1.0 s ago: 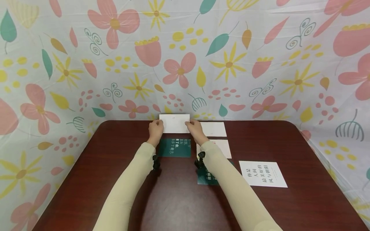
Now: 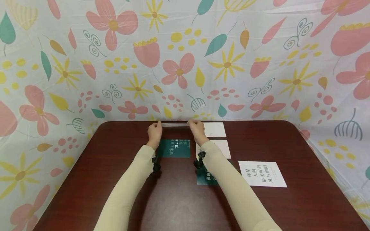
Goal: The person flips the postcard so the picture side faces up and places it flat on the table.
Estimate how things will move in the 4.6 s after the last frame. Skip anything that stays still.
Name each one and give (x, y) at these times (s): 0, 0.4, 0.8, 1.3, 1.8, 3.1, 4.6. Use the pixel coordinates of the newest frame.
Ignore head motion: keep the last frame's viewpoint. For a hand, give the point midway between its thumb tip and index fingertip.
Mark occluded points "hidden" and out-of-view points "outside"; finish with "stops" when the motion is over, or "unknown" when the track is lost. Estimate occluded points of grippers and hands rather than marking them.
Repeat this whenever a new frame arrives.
left hand: (167, 126) (169, 127) (168, 128) (170, 130) (170, 131) (174, 127) (202, 130)
right hand: (195, 122) (195, 126) (195, 128) (195, 129) (195, 131) (201, 127) (231, 128)

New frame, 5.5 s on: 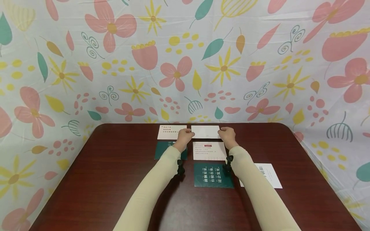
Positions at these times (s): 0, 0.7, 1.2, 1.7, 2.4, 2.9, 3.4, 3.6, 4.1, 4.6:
dark green postcard with large characters and a white back: (206, 132) (206, 128) (206, 126) (206, 124) (206, 127) (205, 129) (205, 130) stops
left hand: (198, 131) (197, 129) (198, 127) (199, 124) (199, 124) (198, 128) (198, 132) (198, 133) stops
right hand: (227, 130) (227, 127) (225, 123) (228, 119) (227, 124) (225, 127) (225, 130) stops

